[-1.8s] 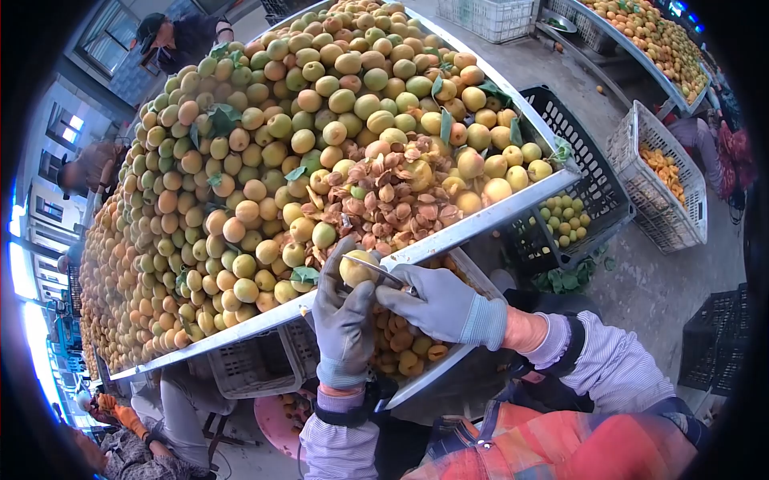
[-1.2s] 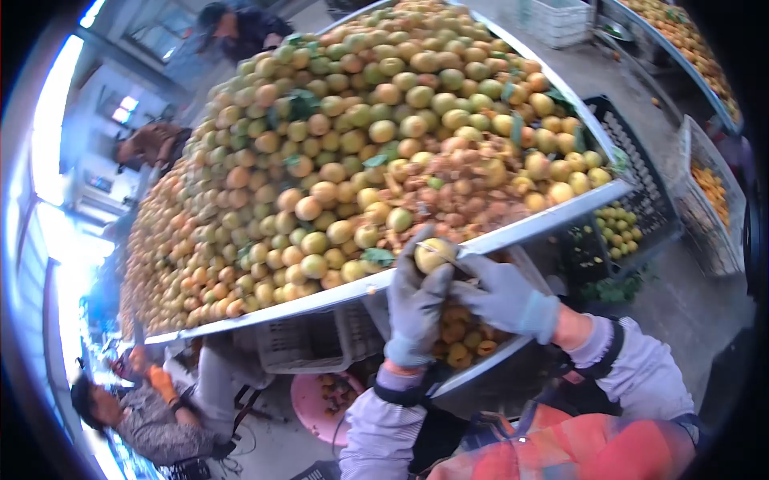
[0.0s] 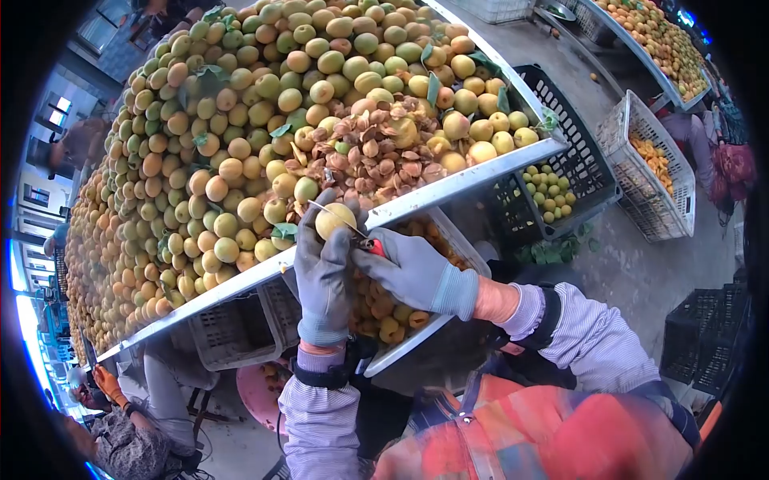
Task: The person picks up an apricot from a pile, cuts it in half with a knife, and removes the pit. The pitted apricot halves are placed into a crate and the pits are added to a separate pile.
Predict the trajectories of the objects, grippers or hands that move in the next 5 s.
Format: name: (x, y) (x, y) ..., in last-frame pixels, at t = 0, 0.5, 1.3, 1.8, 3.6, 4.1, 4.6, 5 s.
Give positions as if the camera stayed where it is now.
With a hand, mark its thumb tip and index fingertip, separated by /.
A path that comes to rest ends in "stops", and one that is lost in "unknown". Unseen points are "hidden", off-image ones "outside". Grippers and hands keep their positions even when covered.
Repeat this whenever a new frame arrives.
red-handled curved knife: (370, 244) (371, 241) (367, 255) (359, 255) (450, 156) (450, 160) (439, 156) (431, 166)
yellow apricot: (335, 222) (340, 221) (342, 230) (332, 229) (368, 258) (408, 277) (411, 272) (414, 278)
left hand: (332, 227)/(331, 197) (330, 227)/(347, 204) (327, 231)/(353, 215) (317, 230)/(345, 220) (365, 254)/(377, 236) (422, 275)/(423, 256) (381, 241)/(435, 264) (387, 245)/(433, 272)
right hand: (357, 268)/(369, 255) (359, 272)/(362, 254) (358, 270)/(367, 260) (344, 271)/(354, 277) (423, 155)/(398, 181) (407, 163)/(400, 201) (411, 147)/(399, 190) (404, 156)/(398, 191)

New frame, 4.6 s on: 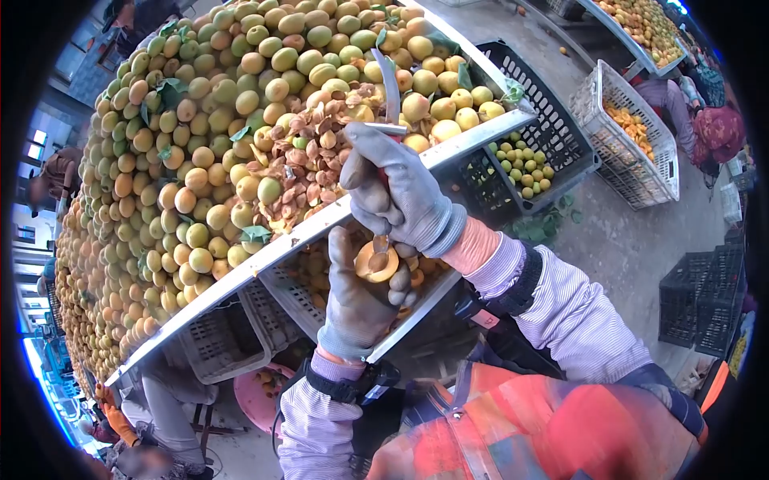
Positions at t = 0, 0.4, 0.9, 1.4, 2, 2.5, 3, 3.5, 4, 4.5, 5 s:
red-handled curved knife: (389, 137) (386, 148) (432, 110) (430, 114) (426, 121) (403, 137) (414, 139) (416, 150) (407, 159) (399, 169) (387, 163)
yellow apricot: (376, 262) (381, 267) (339, 233) hidden hidden hidden hidden hidden hidden hidden hidden
green apricot: hidden hidden hidden hidden hidden (244, 118) (215, 99) (222, 87) (230, 74) hidden hidden
left hand: (342, 233)/(400, 250) (349, 236)/(401, 259) (338, 222)/(354, 206) (234, 155)/(234, 157) (252, 116)/(243, 120) (267, 118)/(249, 118) (208, 90)/(210, 82) (256, 93)/(241, 75) (238, 41)/(234, 33) (494, 6)/outside (229, 176)/(219, 158)
right hand: (359, 131)/(350, 177) (357, 143)/(352, 179) (406, 91)/(387, 119) (409, 95)/(389, 121) (404, 110)/(383, 138) (379, 132)/(362, 164) (391, 135)/(376, 165) (394, 139)/(375, 181) (385, 148)/(372, 186) (374, 165)/(366, 197) (363, 158)/(350, 198)

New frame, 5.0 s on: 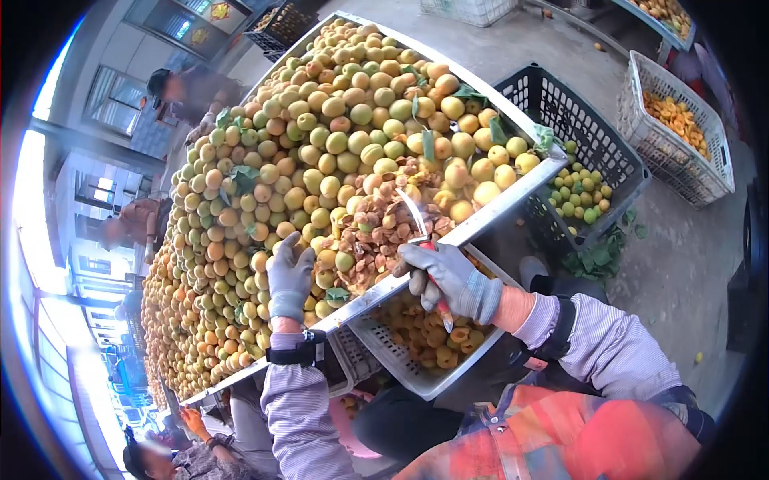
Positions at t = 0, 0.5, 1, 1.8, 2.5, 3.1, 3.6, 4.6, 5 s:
red-handled curved knife: (427, 245) (420, 250) (426, 251) (408, 269) (389, 291) (393, 299) (393, 306) stops
yellow-orange apricot: hidden hidden hidden (274, 219) (341, 285) (346, 296) (352, 298) (356, 294) (366, 293)
left hand: (309, 249)/(298, 234) (305, 207)/(292, 195) (293, 206)/(294, 187) (283, 219)/(265, 207) (331, 298)/(333, 267) (340, 310)/(324, 266) (351, 311)/(330, 265) (360, 303)/(344, 265) (356, 302)/(363, 265)
right hand: (406, 246)/(402, 274) (399, 250)/(398, 280) (404, 251)/(402, 281) (385, 272)/(389, 299) (370, 299)/(387, 312) (373, 308)/(387, 319) (378, 318)/(401, 327) stops

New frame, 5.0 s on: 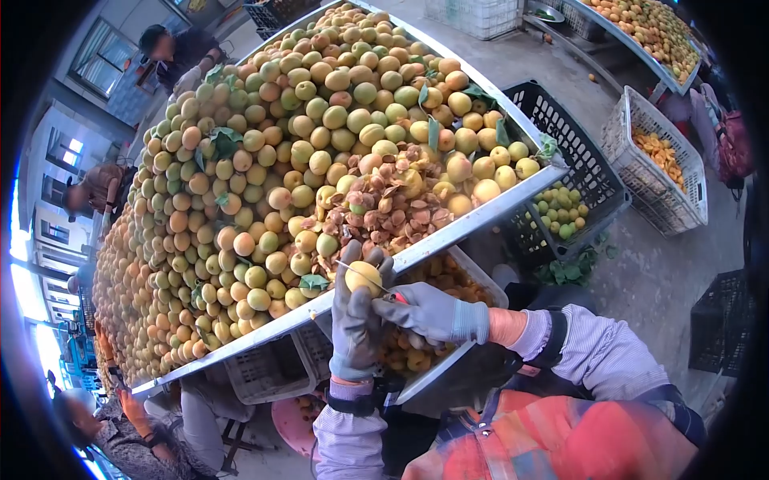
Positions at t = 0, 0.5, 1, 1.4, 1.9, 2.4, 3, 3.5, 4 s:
left hand: (356, 287)/(357, 249) (363, 286)/(361, 252) (357, 283)/(368, 255) (364, 280)/(374, 261) (364, 281)/(367, 260) (359, 282)/(378, 266) (365, 279)/(376, 270) (367, 276)/(378, 274) (356, 281)/(376, 267)
right hand: (374, 304)/(391, 324) (375, 304)/(389, 324) (377, 307)/(392, 326) (378, 306)/(392, 327) (375, 311)/(389, 328) (372, 314)/(387, 329) (376, 310)/(389, 326) (374, 313)/(388, 338) (383, 319)/(387, 350)

